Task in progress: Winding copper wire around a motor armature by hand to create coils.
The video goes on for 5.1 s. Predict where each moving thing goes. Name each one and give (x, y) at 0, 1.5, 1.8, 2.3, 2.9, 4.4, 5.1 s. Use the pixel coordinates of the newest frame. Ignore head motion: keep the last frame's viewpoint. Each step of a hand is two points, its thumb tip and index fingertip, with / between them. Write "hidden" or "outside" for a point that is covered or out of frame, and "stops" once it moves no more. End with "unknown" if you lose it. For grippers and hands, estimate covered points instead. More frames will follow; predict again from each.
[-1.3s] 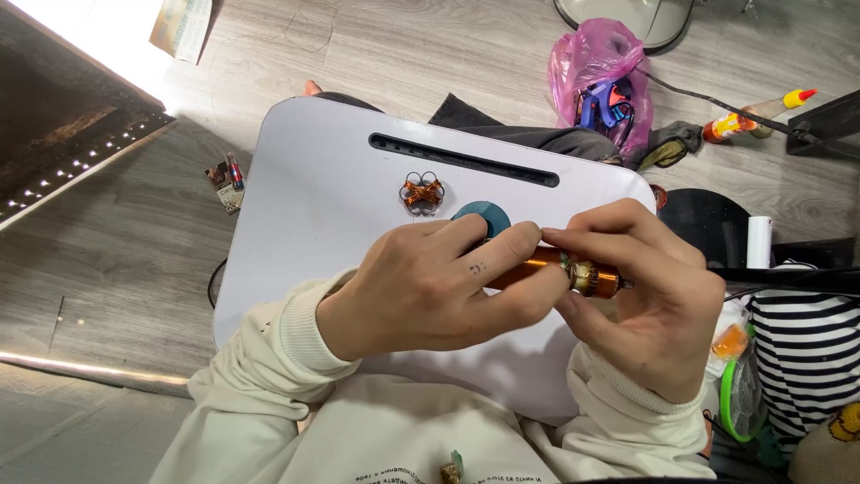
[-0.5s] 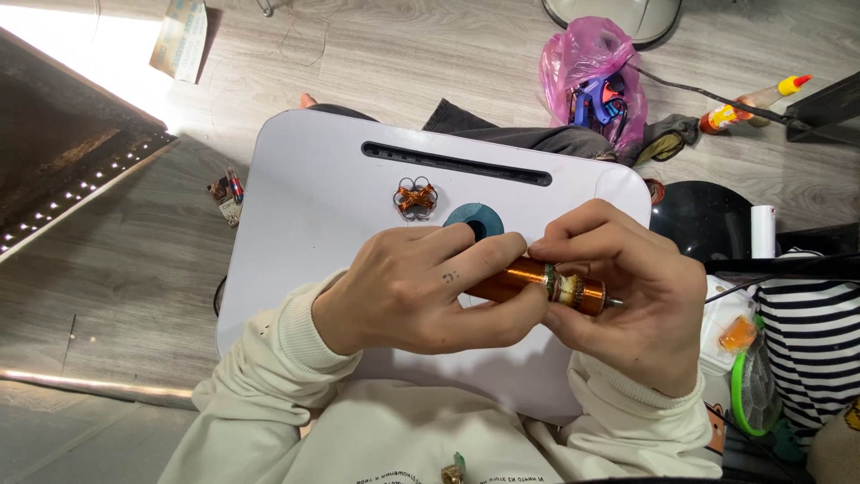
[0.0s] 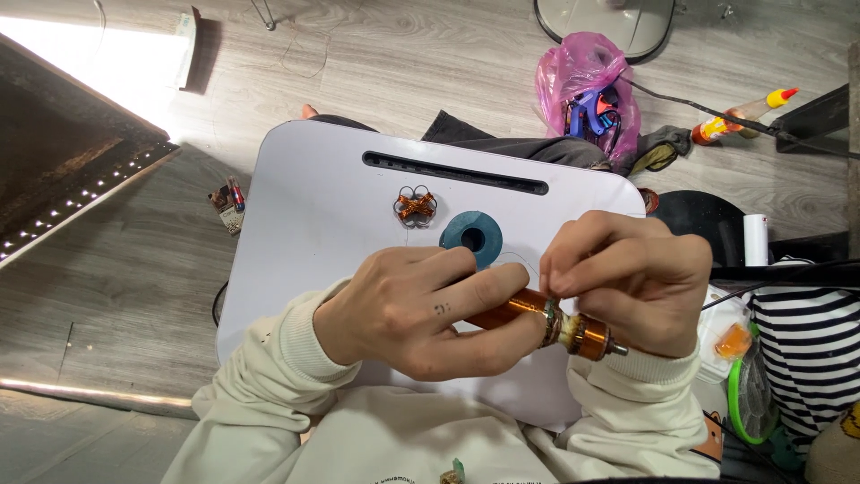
copper-wound motor armature: (527, 312) (515, 276) (530, 265) (515, 249) (500, 264) (463, 223) (459, 224)
thin copper wire strand: (519, 258) (515, 324) (510, 328) (518, 326) (503, 328) (577, 230) (597, 214)
left hand: (510, 283)/(531, 320) (523, 275)/(527, 234) (517, 246)/(530, 223) (530, 262)/(538, 221) (523, 287)/(493, 243) (481, 239)/(484, 201) (475, 241)/(475, 206)
right hand: (581, 297)/(563, 287) (575, 251)/(586, 195) (543, 287)/(558, 215) (532, 265)/(561, 217) (509, 259)/(534, 232) (639, 209)/(638, 219) (789, 187)/(771, 185)

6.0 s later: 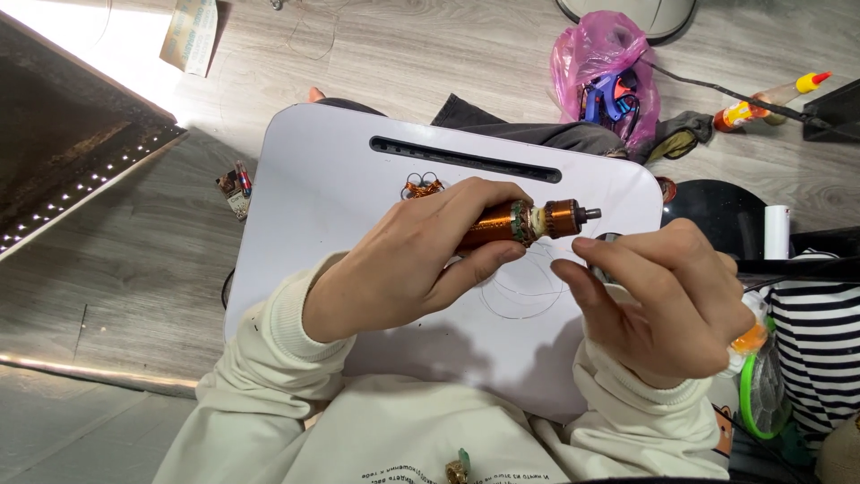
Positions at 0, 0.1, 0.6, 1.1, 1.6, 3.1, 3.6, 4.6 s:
copper-wound motor armature: (497, 225) (499, 231) (497, 217) (515, 223) (525, 244) (512, 220) (504, 223) (487, 194)
thin copper wire strand: (551, 266) (555, 254) (561, 263) (555, 263) (542, 295) (532, 274) (519, 296) (510, 280)
left hand: (512, 248)/(520, 206) (516, 255)/(524, 214) (511, 239)/(521, 189) (529, 247)/(539, 202) (539, 268)/(545, 224) (521, 239)/(543, 187) (519, 239)/(540, 184) (488, 204)/(514, 167)
right hand: (563, 259)/(590, 241) (585, 246)/(598, 243) (586, 260)/(603, 257) (573, 268)/(587, 261) (557, 253)/(566, 246) (544, 255)/(559, 253) (535, 250)/(550, 252) (558, 249)/(574, 233)

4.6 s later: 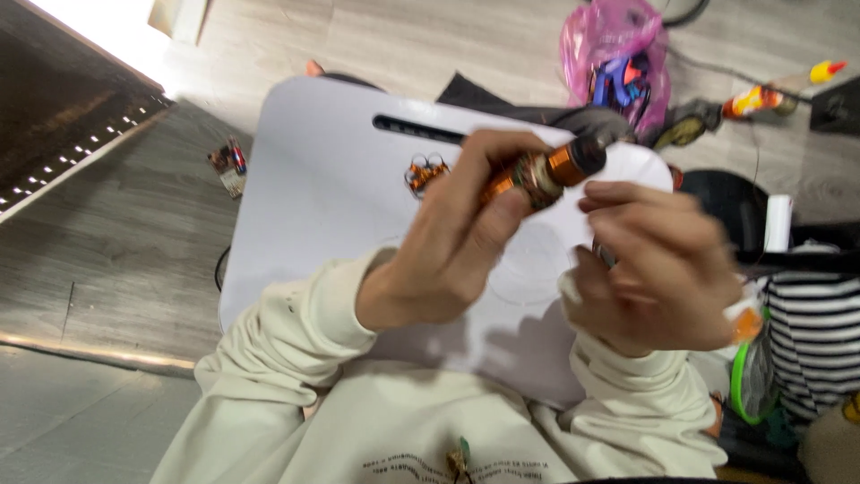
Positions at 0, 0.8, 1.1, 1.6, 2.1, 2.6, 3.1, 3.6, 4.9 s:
copper-wound motor armature: (516, 183) (446, 124) (443, 131) (494, 176) (529, 199) (524, 198) (516, 182) (509, 189) (478, 144)
thin copper wire strand: (532, 274) (560, 279) (588, 315) (596, 238) (542, 269) (542, 245) (473, 328) (577, 229) (511, 219)
left hand: (518, 194)/(544, 154) (432, 116)/(441, 68) (445, 141)/(468, 98) (501, 189)/(526, 146) (521, 202)/(555, 181) (516, 204)/(552, 175) (510, 189)/(542, 163) (522, 201)/(543, 170) (452, 121)/(483, 103)
right hand: (585, 243)/(604, 227) (606, 211)/(621, 200) (672, 201)/(669, 198) (646, 233)/(629, 224) (553, 262)/(581, 224) (565, 226)/(563, 229) (587, 265)/(576, 206) (618, 228)/(607, 216) (539, 220)/(541, 216)

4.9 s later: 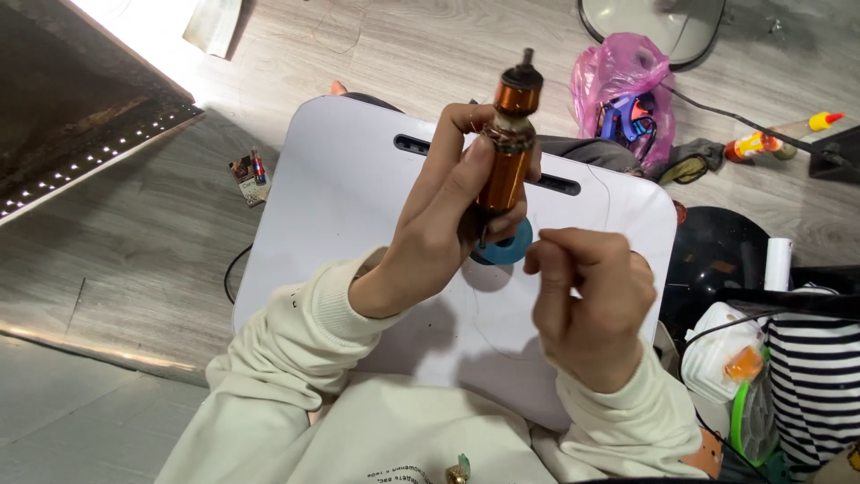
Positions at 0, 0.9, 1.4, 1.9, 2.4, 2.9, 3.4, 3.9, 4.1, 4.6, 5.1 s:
thin copper wire strand: (527, 239) (502, 232) (503, 226) (489, 223) (487, 231) (486, 228) (488, 230) (489, 230) (620, 203) (623, 206) (617, 200)
left hand: (484, 145)/(511, 131) (468, 156)/(494, 128) (486, 169)/(503, 132) (465, 153)/(488, 123) (471, 157)/(487, 117) (475, 161)/(487, 121) (480, 164)/(492, 123) (482, 167)/(495, 125) (491, 171)/(498, 135) stops
right hand: (554, 242)/(556, 238) (514, 242)/(520, 234) (516, 230)/(529, 232) (502, 227)/(497, 228) (502, 230)/(501, 234) (495, 228)/(500, 231) (494, 231)/(505, 235) (497, 235)/(498, 241) (506, 230)/(502, 237) (505, 227)/(503, 233) (501, 230)/(504, 230)

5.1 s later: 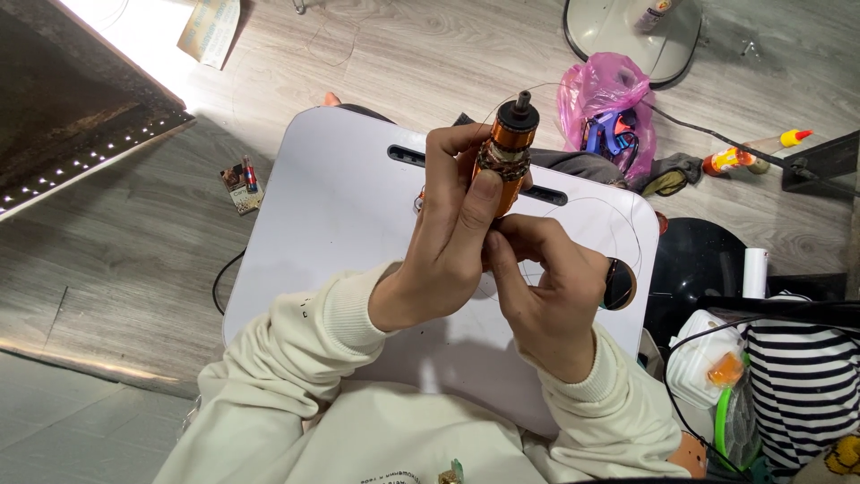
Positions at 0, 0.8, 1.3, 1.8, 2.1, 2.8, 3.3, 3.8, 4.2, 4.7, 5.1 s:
copper-wound motor armature: (505, 175) (515, 178) (540, 201) (518, 176) (504, 150) (446, 119) (440, 124) (438, 128) (412, 126) (404, 122) (394, 122)
thin copper wire strand: (605, 204) (629, 215) (568, 220) (540, 225) (561, 197) (475, 214) (483, 220) (464, 224) (468, 231) (512, 280) (513, 295)
left hand: (488, 178)/(498, 139) (507, 191)/(514, 147) (546, 219)/(548, 175) (505, 173)/(515, 144) (509, 164)/(511, 122) (422, 105)/(439, 77) (419, 108)/(439, 85) (411, 107)/(441, 102) (375, 106)/(417, 98) (370, 99)/(409, 89) (359, 102)/(396, 88)
right hand: (495, 233)/(498, 233) (515, 235)/(524, 224) (584, 218)/(586, 221) (585, 247)/(581, 243) (658, 270)/(656, 269) (519, 275)/(512, 282) (612, 277)/(583, 264) (488, 246)/(492, 236) (513, 265)/(502, 263) (546, 316)/(529, 315) (543, 349)/(524, 367)

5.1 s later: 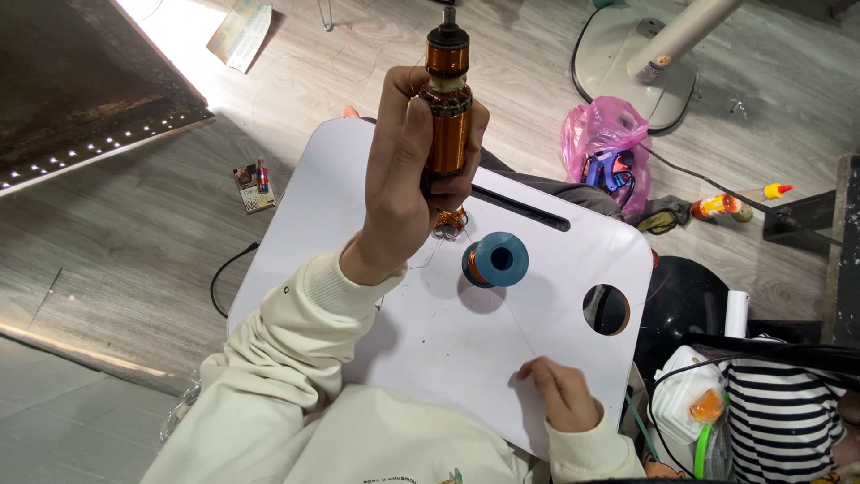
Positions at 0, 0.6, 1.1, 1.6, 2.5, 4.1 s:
copper-wound motor armature: (446, 129) (485, 151) (498, 158) (507, 166) (496, 146) (483, 129)
thin copper wire strand: (511, 312) (560, 301) (544, 59) (501, 209) (516, 221) hidden
left hand: (422, 107)/(450, 101) (465, 134)/(485, 121) (480, 154)/(497, 124) (497, 165)/(507, 127) (479, 139)/(497, 110) (471, 112)/(487, 95)
right hand: (537, 367)/(516, 384) (712, 476)/(702, 454) (487, 260)/(505, 233) (499, 221)/(506, 211) (541, 263)/(516, 265) unknown

